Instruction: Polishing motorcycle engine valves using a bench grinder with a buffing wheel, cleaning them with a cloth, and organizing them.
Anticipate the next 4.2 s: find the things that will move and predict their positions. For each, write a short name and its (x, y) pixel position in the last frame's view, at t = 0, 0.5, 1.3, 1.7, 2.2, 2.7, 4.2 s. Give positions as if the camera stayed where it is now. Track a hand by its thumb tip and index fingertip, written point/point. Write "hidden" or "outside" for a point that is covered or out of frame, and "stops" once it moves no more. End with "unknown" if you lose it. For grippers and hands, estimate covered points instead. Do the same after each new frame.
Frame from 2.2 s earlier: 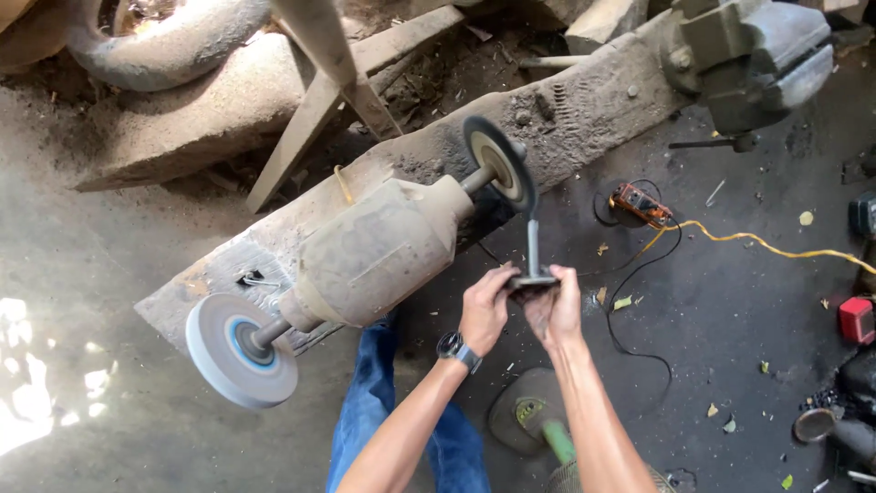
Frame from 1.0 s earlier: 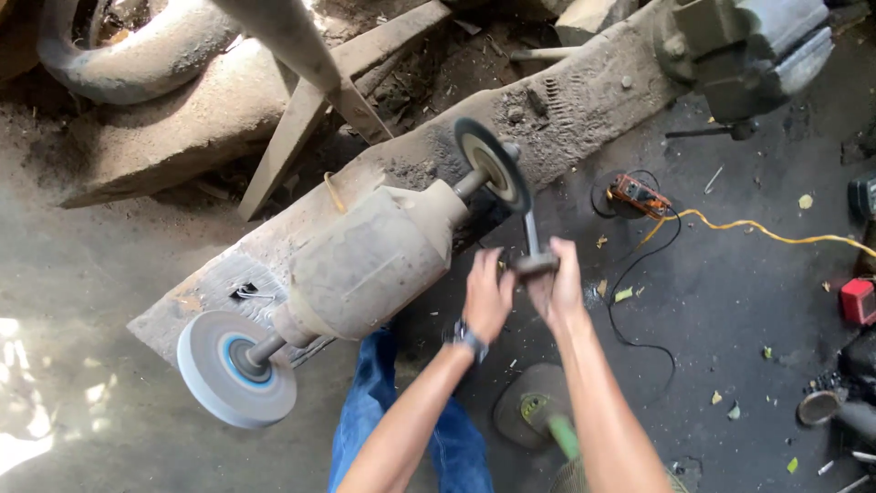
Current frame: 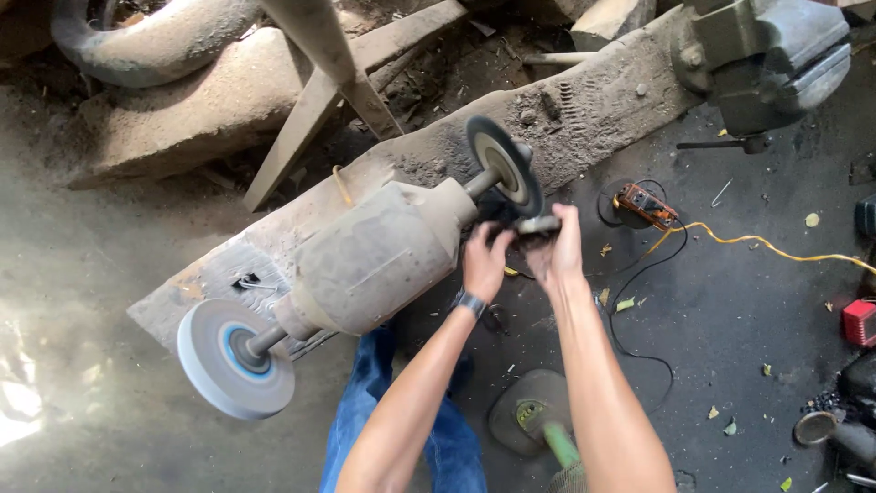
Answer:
steel disc with shaft (crankshaft half): (537, 223) (548, 299) (572, 366) (610, 413) (592, 268) (560, 206) (566, 183)
left hand: (509, 234)/(503, 226) (519, 317)/(533, 298) (540, 389)/(558, 354) (594, 440)/(592, 421) (557, 289)/(550, 276) (526, 226)/(513, 220) (537, 201)/(521, 205)
right hand: (561, 204)/(534, 212) (574, 285)/(549, 287) (578, 366)/(572, 354) (641, 409)/(611, 413) (593, 275)/(605, 258) (558, 226)/(559, 211) (564, 211)/(564, 189)

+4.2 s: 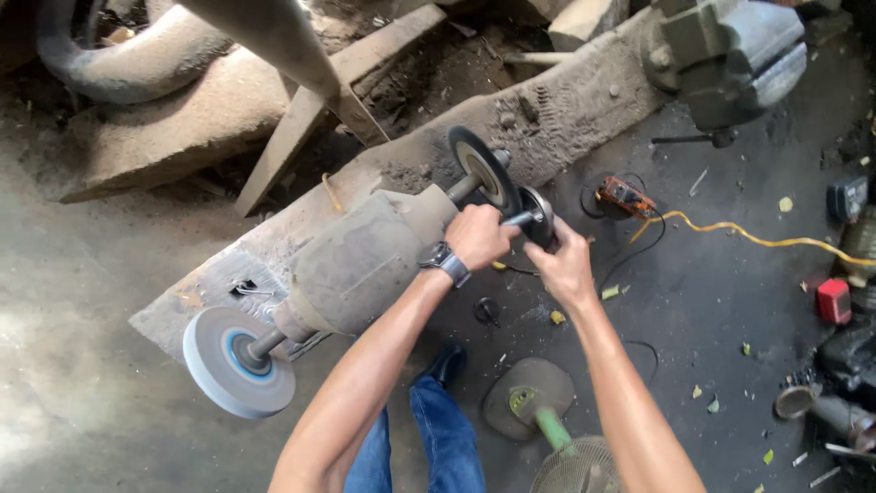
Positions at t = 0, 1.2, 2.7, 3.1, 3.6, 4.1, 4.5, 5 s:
steel disc with shaft (crankshaft half): (534, 216) (511, 244) (484, 245) (503, 244) (521, 243) (518, 285) (523, 256) (506, 245)
left hand: (509, 232)/(496, 235) (497, 245)/(493, 241) (478, 256)/(478, 254) (490, 248)/(486, 247) (508, 253)/(498, 245) (487, 288)/(500, 266) (490, 263)/(503, 261) (479, 250)/(489, 249)
right hand: (532, 244)/(533, 222) (513, 245)/(519, 252) (475, 256)/(477, 264) (504, 243)/(511, 251) (524, 250)/(526, 255) (514, 315)/(509, 291) (504, 271)/(515, 250) (480, 258)/(497, 233)

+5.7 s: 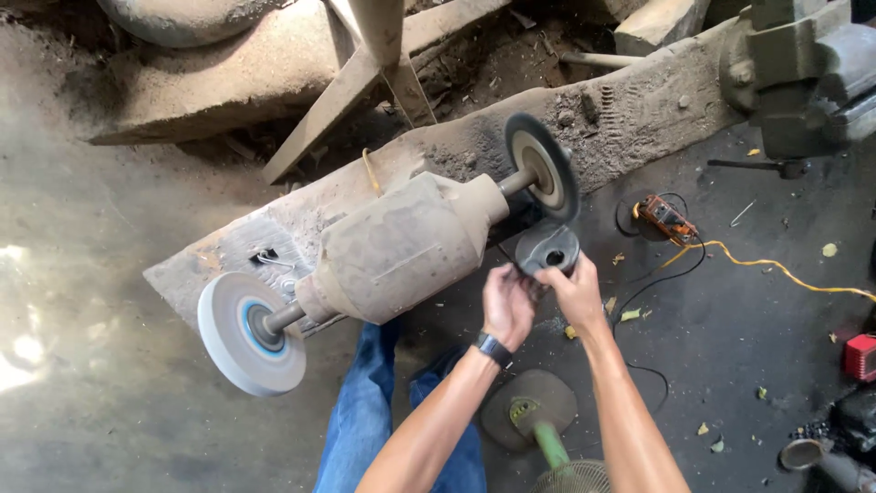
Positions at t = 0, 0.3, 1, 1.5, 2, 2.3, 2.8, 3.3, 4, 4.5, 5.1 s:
steel disc with shaft (crankshaft half): (546, 252) (562, 264) (573, 270) (560, 233) (544, 259) (555, 239) (560, 234) (586, 231) (471, 426) (405, 438) (481, 373)
left hand: (505, 263)/(529, 263) (528, 266)/(545, 262) (537, 259)/(553, 244) (550, 229)/(555, 223) (554, 290)/(540, 257) (562, 268)/(553, 241) (563, 258)/(557, 233) (571, 241)/(570, 234) (449, 427)/(469, 411) (389, 440)/(405, 425) (476, 368)/(483, 368)
right hand: (542, 272)/(544, 252) (540, 284)/(548, 265) (588, 294)/(571, 277) (592, 219)/(566, 223) (552, 268)/(547, 248) (565, 245)/(557, 233) (592, 230)/(565, 220) (625, 230)/(591, 220) (516, 413)/(512, 407) (399, 366)/(407, 354) (505, 361)/(518, 358)

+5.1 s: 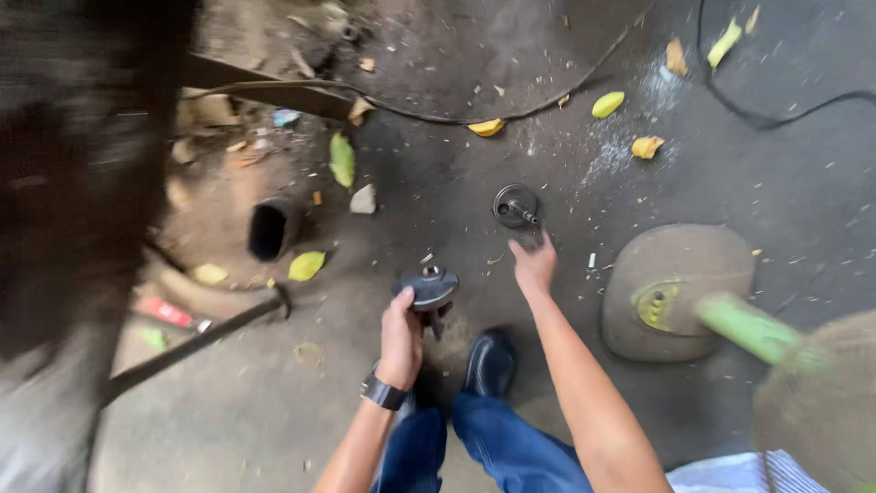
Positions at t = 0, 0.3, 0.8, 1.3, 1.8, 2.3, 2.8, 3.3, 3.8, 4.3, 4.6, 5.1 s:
steel disc with shaft (crankshaft half): (427, 289) (435, 285) outside hidden hidden hidden hidden hidden hidden hidden outside outside
steel disc with shaft (crankshaft half): (516, 208) (518, 222) outside hidden outside hidden outside outside outside outside outside outside
left hand: (404, 287)/(431, 279) (420, 281)/(440, 278) outside unknown
right hand: (511, 242)/(530, 225) (528, 214)/(527, 223) outside unknown

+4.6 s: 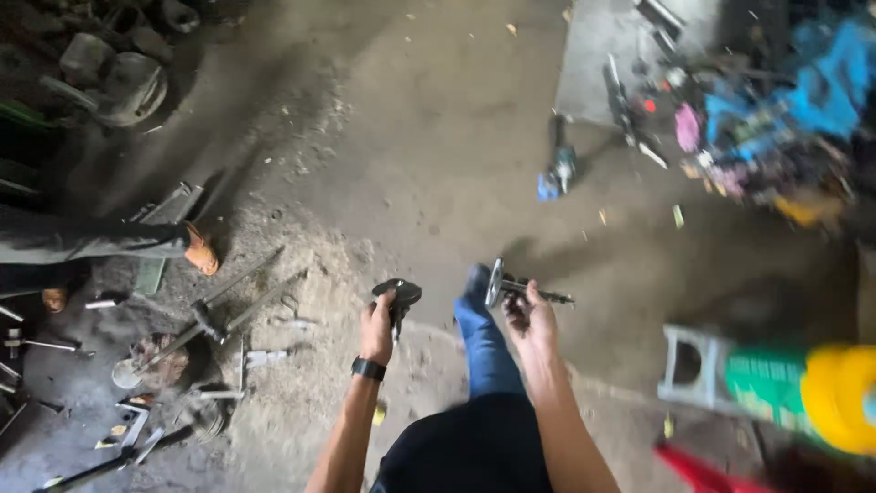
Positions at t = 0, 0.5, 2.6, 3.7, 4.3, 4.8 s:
steel disc with shaft (crankshaft half): (397, 294) (385, 103) outside outside outside outside
steel disc with shaft (crankshaft half): (505, 285) (492, 53) outside outside outside outside
left hand: (388, 294)/(399, 298) (375, 101)/(388, 114) outside outside outside outside
right hand: (535, 284)/(525, 294) (517, 51)/(507, 60) outside outside outside outside

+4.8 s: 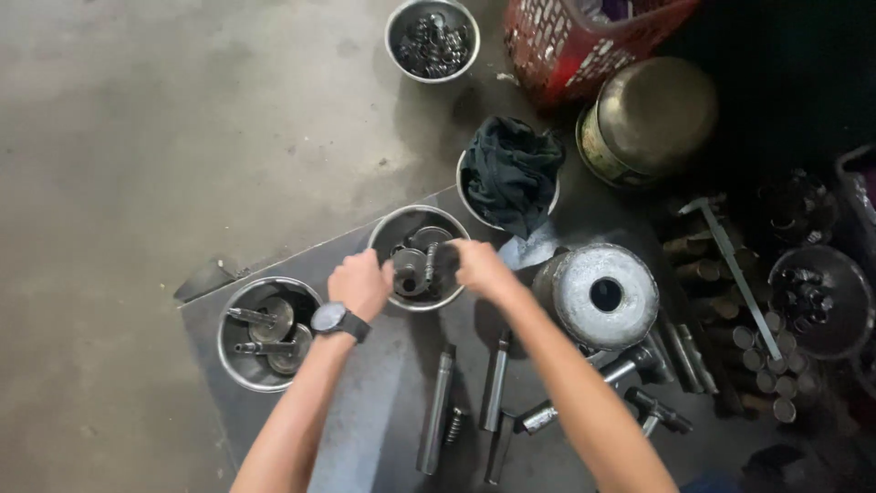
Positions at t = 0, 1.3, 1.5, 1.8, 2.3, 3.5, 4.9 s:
steel disc with splined shaft: (268, 319) (261, 324) (259, 397) (296, 405) (285, 417) stops
steel disc with splined shaft: (286, 349) (287, 349) (327, 387) (350, 376) (338, 376) stops
dark green cloth: (512, 171) (512, 171) (512, 171) (512, 171) (512, 171) (551, 374) (483, 352)
small steel connecting rod: hidden hidden (265, 334) (265, 334) (265, 334) (302, 299) (388, 382)
left hand: (389, 265)/(372, 270) (255, 317)/(248, 310) (252, 385)/(249, 374) (298, 410)/(296, 394) (276, 406)/(266, 375) (295, 310)/(293, 301) (388, 402)/(397, 393)
right hand: (461, 261)/(450, 238) (291, 338)/(302, 330) (323, 351)/(338, 347) (350, 367)/(356, 354) (402, 280)/(408, 262) (598, 293)/(598, 284) (521, 329)/(502, 341)

